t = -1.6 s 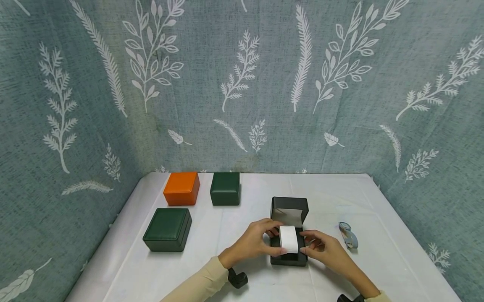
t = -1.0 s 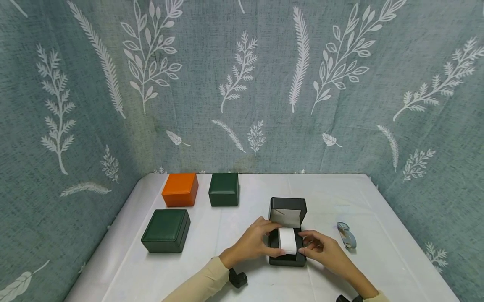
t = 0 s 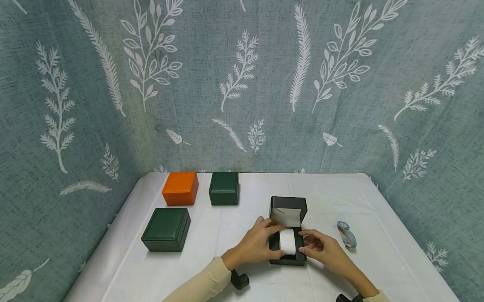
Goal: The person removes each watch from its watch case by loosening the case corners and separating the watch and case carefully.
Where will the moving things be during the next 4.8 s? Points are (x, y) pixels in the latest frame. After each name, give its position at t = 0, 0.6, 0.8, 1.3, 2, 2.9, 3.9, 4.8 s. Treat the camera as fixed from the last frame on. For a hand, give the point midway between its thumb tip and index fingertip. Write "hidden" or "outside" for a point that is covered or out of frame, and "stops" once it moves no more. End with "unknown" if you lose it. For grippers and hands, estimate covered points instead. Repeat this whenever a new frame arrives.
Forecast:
black watch box: (288, 232) (288, 232) (288, 232) (288, 231) (293, 211) (316, 183) (322, 184) (322, 184)
white watch cushion: (287, 242) (287, 244) (287, 243) (287, 243) (293, 224) (317, 195) (323, 195) (323, 195)
left hand: (279, 238) (276, 236) (269, 235) (264, 241) (273, 222) (298, 194) (307, 199) (296, 202)
right hand: (292, 240) (292, 239) (294, 237) (295, 244) (298, 224) (320, 195) (326, 196) (336, 194)

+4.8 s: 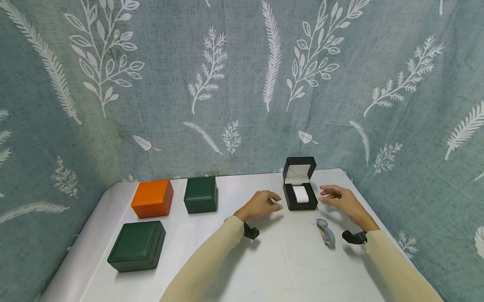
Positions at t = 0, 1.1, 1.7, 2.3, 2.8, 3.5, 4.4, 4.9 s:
left hand: (275, 203) (242, 231) (230, 237) (196, 225) (144, 212) (109, 226) (109, 242) (112, 240)
right hand: (313, 193) (274, 226) (266, 236) (248, 235) (222, 241) (192, 250) (156, 255) (147, 258)

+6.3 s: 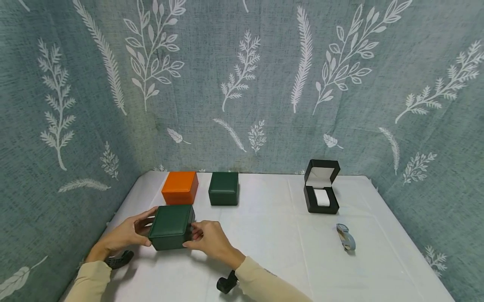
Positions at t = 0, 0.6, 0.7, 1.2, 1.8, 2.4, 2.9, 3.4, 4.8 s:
green watch box: (172, 227) (191, 225) (195, 225) (216, 226) (242, 227) (261, 233) (270, 239) stops
left hand: (151, 223) (170, 220) (175, 220) (196, 220) (220, 221) (238, 226) (247, 231) (249, 233) (249, 238)
right hand: (181, 234) (200, 234) (204, 233) (225, 233) (249, 236) (268, 241) (276, 249) (278, 251) (275, 236)

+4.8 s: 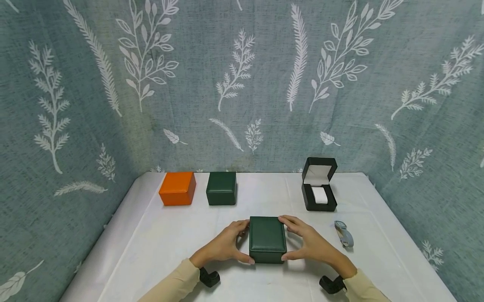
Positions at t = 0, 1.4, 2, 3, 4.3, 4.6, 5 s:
right hand: (273, 235) (272, 228) (273, 220) (276, 210) (279, 210) (275, 225) (272, 235)

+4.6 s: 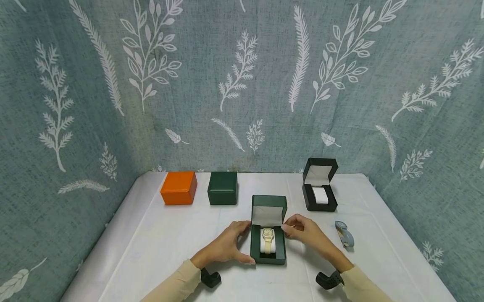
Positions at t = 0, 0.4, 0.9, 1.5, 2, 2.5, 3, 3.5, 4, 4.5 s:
left hand: (247, 240) (247, 239) (246, 237) (255, 236) (260, 240) (260, 240) (259, 242) (260, 241) (260, 238) (259, 237)
right hand: (277, 225) (273, 234) stops

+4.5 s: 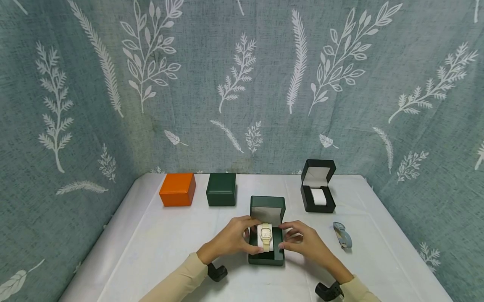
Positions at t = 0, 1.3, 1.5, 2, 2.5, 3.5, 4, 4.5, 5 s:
gold wristwatch: (266, 236) (270, 233) (270, 233) (269, 233) (272, 233) (282, 233) (294, 233) (301, 235) (306, 233)
right hand: (273, 235) (261, 233) (261, 233) (259, 233) (261, 233) (272, 233) (283, 233) (290, 235) (295, 233)

